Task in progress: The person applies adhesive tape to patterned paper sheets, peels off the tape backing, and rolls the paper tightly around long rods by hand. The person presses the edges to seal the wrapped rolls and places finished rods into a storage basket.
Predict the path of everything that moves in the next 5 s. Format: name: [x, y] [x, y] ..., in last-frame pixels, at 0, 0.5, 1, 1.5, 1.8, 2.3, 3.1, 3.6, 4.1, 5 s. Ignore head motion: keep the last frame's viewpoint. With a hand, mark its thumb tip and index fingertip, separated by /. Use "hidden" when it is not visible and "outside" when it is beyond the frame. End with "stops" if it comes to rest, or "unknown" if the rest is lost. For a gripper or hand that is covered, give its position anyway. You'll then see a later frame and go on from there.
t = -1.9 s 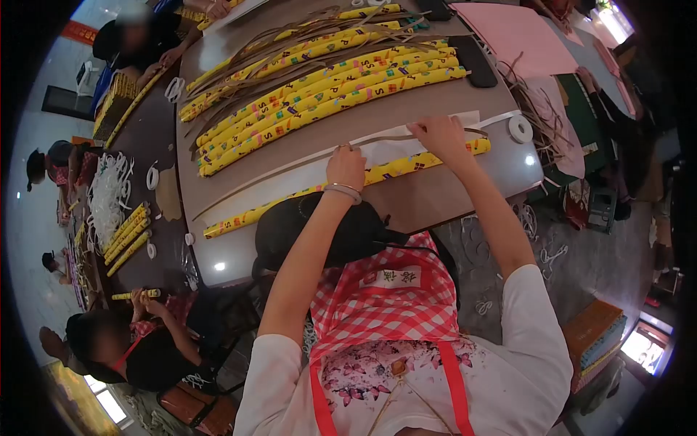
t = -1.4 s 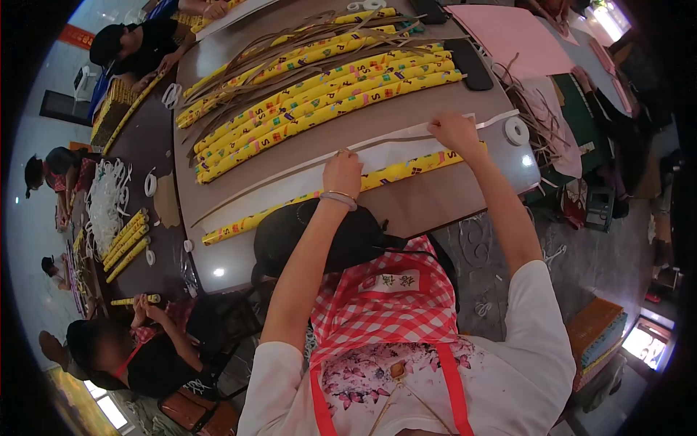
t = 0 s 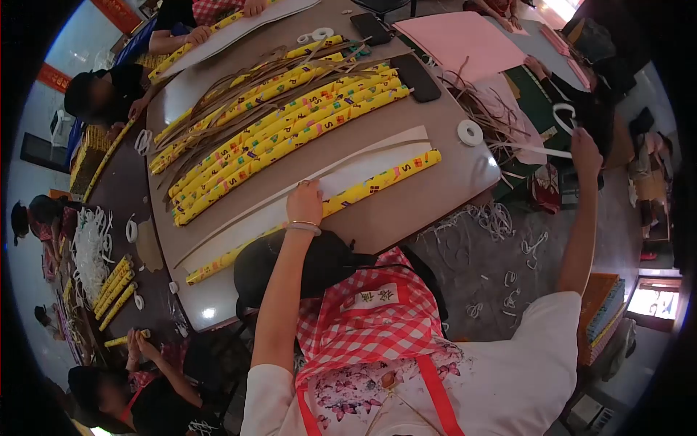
white tape backing strip: [558, 150] [518, 193] hidden hidden hidden hidden hidden hidden hidden hidden
long brown ribbon strip: [296, 185] [301, 184] [302, 183] [300, 183] [298, 185] [300, 185] [321, 169] [321, 168] [321, 178] [318, 168]
right hand: [574, 133]/[575, 133] [526, 193]/[529, 188] [449, 151]/[452, 148] [429, 128]/[428, 133] [424, 125]/[425, 130] [424, 129]/[426, 131] [423, 129]/[426, 131] [423, 129]/[425, 129] [421, 128]/[424, 129] [428, 125]/[430, 120]

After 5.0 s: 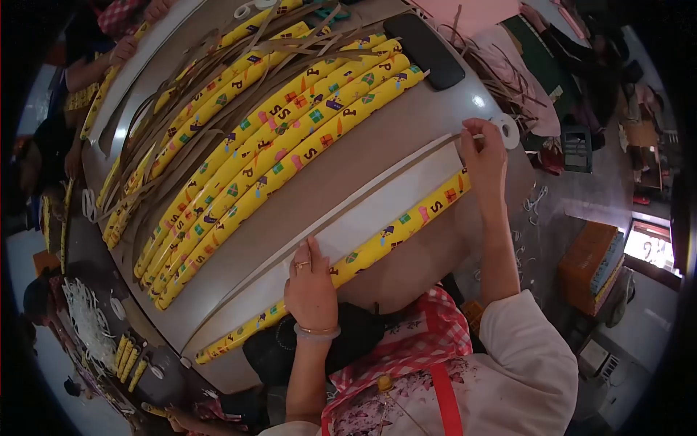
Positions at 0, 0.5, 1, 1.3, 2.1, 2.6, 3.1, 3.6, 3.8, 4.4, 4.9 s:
yellow patterned paper roll: [332, 278] [332, 278] [332, 278] [332, 278] [332, 278] [332, 278] [332, 278] [332, 278] [332, 278] [310, 288] [318, 294]
long brown ribbon strip: [311, 233] [301, 228] [297, 231] [290, 237] [279, 238] [285, 230] [281, 225] [262, 249] [262, 243] [282, 235] [282, 235]
left hand: [323, 264]/[310, 238] [322, 263]/[314, 243] [324, 261]/[313, 243] [324, 260]/[312, 243] [324, 256]/[304, 240] [323, 254]/[305, 238] [318, 255]/[310, 245] [322, 259]/[309, 246] [321, 259]/[311, 246] [239, 347]/[233, 334] [240, 348]/[235, 335]
right hand: [462, 136]/[464, 127] [333, 218]/[336, 216] [435, 131]/[431, 135] [454, 120]/[450, 124] [361, 196]/[374, 177] [444, 134]/[453, 121] [455, 117]/[452, 104] [422, 195]/[419, 174] [425, 187]/[426, 166] [503, 181]/[499, 175] [477, 182]/[467, 184]

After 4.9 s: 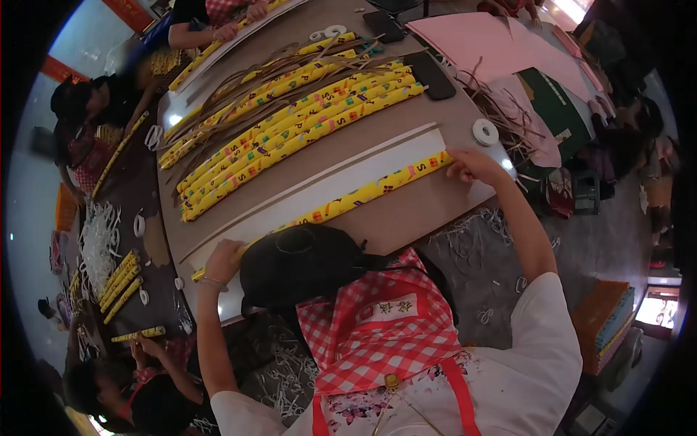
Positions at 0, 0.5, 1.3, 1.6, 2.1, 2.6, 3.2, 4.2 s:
yellow patterned paper roll: [321, 214] [311, 206] [312, 214] [286, 219] [234, 237] [240, 250] [246, 274] [258, 265]
long brown ribbon strip: [308, 183] [295, 187] [313, 153] hidden hidden hidden hidden hidden
left hand: [240, 258]/[242, 245] [227, 249]/[218, 236] [252, 222]/[262, 219] [215, 226]/[228, 220] [179, 232]/[191, 223] [177, 245]/[187, 232] [186, 268]/[193, 260] [190, 263]/[201, 256]
right hand: [450, 148]/[447, 158] [441, 151]/[438, 159] [479, 205]/[467, 205] [437, 235]/[430, 235] [432, 271]/[437, 243] [416, 272]/[396, 244] [405, 281]/[378, 264] [402, 262]/[387, 269]

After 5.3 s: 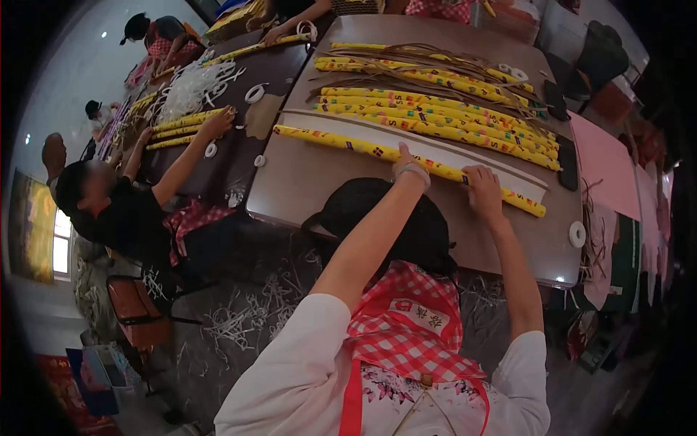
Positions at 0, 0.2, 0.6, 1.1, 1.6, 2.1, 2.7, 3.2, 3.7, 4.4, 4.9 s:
yellow patterned paper roll: [419, 163] [427, 163] [419, 163] [430, 174] [445, 184] [452, 189] [452, 195] [450, 194] [450, 193] [454, 188] [432, 173]
long brown ribbon strip: [427, 141] [433, 140] [433, 160] [433, 160] [433, 160] [433, 160] [433, 160] [433, 160] [433, 160] [441, 178] [425, 175]
left hand: [418, 164]/[409, 164] [413, 161]/[409, 157] [379, 151]/[381, 142] [366, 166]/[373, 154] [365, 173]/[371, 162] [363, 174]/[372, 163] [361, 174]/[370, 163] [357, 170]/[363, 163] [369, 169]/[372, 157] [363, 160]/[366, 156] [365, 156]/[361, 152]
right hand: [467, 186]/[466, 172] [472, 184]/[472, 169] [473, 184]/[472, 170] [472, 195]/[474, 179] [475, 199]/[480, 186] [475, 202]/[484, 190] [482, 201]/[486, 194] [481, 202]/[483, 195] [479, 199]/[484, 194] [476, 195]/[481, 186] [476, 191]/[484, 179]

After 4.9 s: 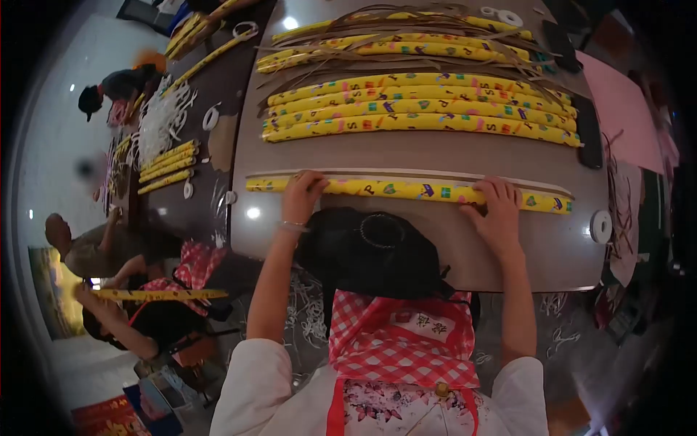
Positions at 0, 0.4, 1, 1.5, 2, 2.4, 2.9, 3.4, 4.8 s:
yellow patterned paper roll: [408, 191] [385, 187] [377, 185] [384, 183] [392, 174] [392, 160] [398, 171] [402, 187] [421, 181]
left hand: [324, 181]/[320, 177] [321, 176]/[315, 176] [322, 191]/[315, 181] [324, 186]/[320, 173] [328, 170]/[318, 146] [338, 150]/[317, 116] [344, 153]/[328, 123] [356, 197]/[362, 163] [354, 193]/[361, 161]
right hand: [469, 204]/[479, 188] [469, 204]/[475, 185] [472, 198]/[477, 178] [473, 191]/[473, 166] [472, 172]/[474, 146] [471, 149]/[476, 123] [473, 183]/[471, 164] [454, 199]/[447, 173] [554, 200]/[579, 187]

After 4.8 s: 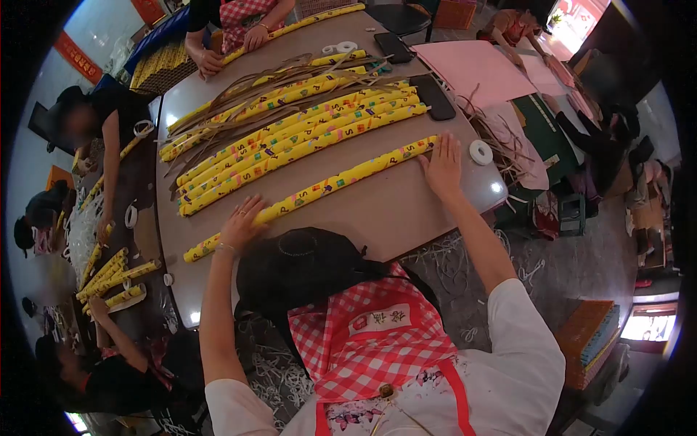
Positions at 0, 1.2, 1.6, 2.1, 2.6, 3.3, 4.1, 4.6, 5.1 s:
yellow patterned paper roll: [311, 193] [293, 202] [287, 205] [276, 209] [266, 217] [265, 216] [278, 209] [289, 204] [307, 196]
left hand: [266, 227]/[262, 200] [267, 226]/[261, 200] [266, 226]/[259, 202] [267, 228]/[259, 202] [244, 230]/[223, 206] [199, 247]/[173, 246] [195, 250]/[190, 255] stops
right hand: [423, 156]/[437, 134] [330, 215]/[310, 200] [341, 204]/[314, 194] [294, 213]/[267, 211] [288, 213]/[264, 211] [288, 212]/[263, 211] [290, 211]/[266, 208] [293, 212]/[268, 208] [315, 208]/[291, 202]

